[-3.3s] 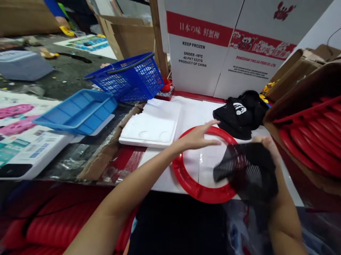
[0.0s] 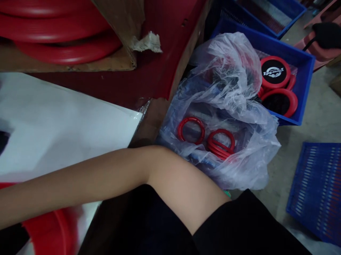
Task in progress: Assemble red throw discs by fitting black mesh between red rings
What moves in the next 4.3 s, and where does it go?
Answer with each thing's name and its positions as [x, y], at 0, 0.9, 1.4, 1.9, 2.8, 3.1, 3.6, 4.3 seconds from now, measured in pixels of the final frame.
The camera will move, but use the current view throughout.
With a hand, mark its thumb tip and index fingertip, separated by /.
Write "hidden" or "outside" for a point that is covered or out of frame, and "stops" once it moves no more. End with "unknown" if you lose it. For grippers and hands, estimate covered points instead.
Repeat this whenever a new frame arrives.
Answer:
red plastic ring: [27, 230] [27, 230] [27, 230] [67, 223] [69, 230] [62, 236] [54, 247] [61, 241]

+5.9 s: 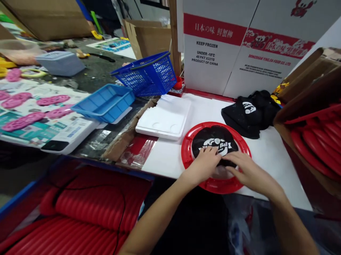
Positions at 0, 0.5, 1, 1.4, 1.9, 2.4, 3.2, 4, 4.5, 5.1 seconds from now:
red plastic ring: [216, 157] [213, 158] [213, 157] [214, 156] [218, 158] [218, 177] [216, 175] [215, 178] [213, 171] [222, 175]
black mesh with Throw Ball logo: [215, 147] [214, 150] [213, 155] [214, 152] [219, 156] [213, 178] [212, 167] [213, 168] [211, 162] [221, 172]
left hand: [219, 162]/[220, 161] [216, 166]/[222, 163] [214, 183]/[219, 189] [212, 184]/[218, 188] [212, 169]/[212, 168] [203, 161]/[206, 164] [202, 140]/[204, 141] [200, 139]/[203, 140] [189, 145]/[191, 145] [222, 145]/[223, 142]
right hand: [227, 163]/[221, 155] [227, 166]/[226, 166] [227, 184]/[222, 188] [229, 186]/[222, 190] [224, 201]/[216, 198] [212, 156]/[208, 156] [204, 139]/[203, 141] [203, 136]/[203, 139] [225, 139]/[226, 142] [226, 147]/[223, 145]

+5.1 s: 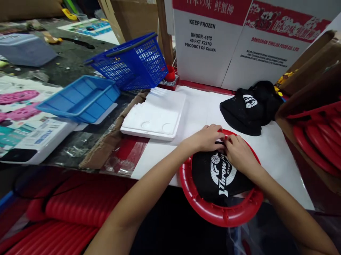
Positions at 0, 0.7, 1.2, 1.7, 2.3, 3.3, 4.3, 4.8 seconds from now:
red plastic ring: [221, 177] [219, 188] [218, 188] [222, 188] [221, 187] [218, 185] [222, 177] [215, 177]
left hand: [222, 145]/[222, 141] [224, 140]/[222, 143] [222, 141]/[222, 142] [211, 154]/[214, 147] [216, 139]/[215, 143] [219, 140]/[219, 142] [218, 136]/[218, 135] [214, 150]/[212, 148]
right hand: [226, 146]/[222, 144] [230, 141]/[228, 140] [227, 140]/[227, 139] [245, 145]/[236, 145] [227, 153]/[224, 148] [233, 144]/[233, 147] [238, 136]/[235, 139] [250, 157]/[245, 159]

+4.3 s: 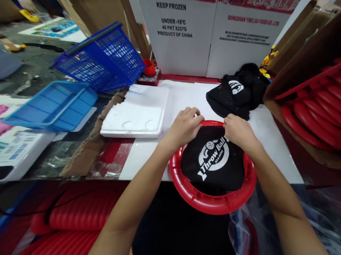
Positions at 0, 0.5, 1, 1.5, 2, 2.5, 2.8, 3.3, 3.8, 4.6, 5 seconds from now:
red plastic ring: [213, 166] [205, 167] [217, 172] [212, 171] [210, 172] [209, 172] [210, 173] [207, 177] [205, 176] [210, 176] [208, 176]
black mesh with Throw Ball logo: [213, 158] [210, 160] [219, 165] [216, 162] [214, 163] [214, 163] [214, 165] [212, 167] stops
left hand: [203, 126]/[204, 126] [202, 141]/[200, 140] [202, 140]/[201, 140] [195, 130]/[197, 132] [200, 130]/[200, 133] [207, 142]/[205, 135] [204, 140]/[203, 138] [194, 133]/[196, 135] [190, 133]/[193, 134] [201, 131]/[203, 130] [203, 133]/[204, 134]
right hand: [225, 124]/[223, 127] [238, 143]/[233, 145] [221, 139]/[220, 140] [223, 129]/[223, 130] [221, 129]/[218, 130] [223, 131]/[219, 132] [216, 136]/[209, 134] [216, 132]/[217, 134] [216, 132]/[216, 137] [210, 130]/[208, 133] [212, 131]/[211, 135]

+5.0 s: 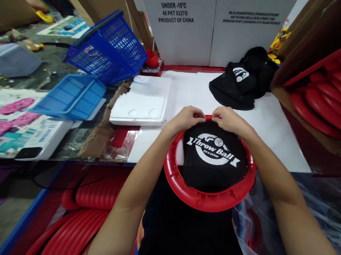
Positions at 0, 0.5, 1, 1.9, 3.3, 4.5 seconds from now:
red plastic ring: [209, 162] [211, 146] [204, 152] [210, 155] [210, 165] [208, 161]
black mesh with Throw Ball logo: [214, 154] [213, 140] [205, 151] [213, 151] [214, 159] [211, 155]
left hand: [204, 120]/[206, 122] [201, 115]/[197, 116] [196, 123]/[195, 122] [193, 116]/[194, 118] [203, 122]/[204, 124] [192, 120]/[196, 121]
right hand: [213, 119]/[213, 123] [222, 115]/[223, 118] [220, 130]/[218, 127] [231, 120]/[232, 123] [217, 132]/[209, 125] [217, 116]/[216, 121]

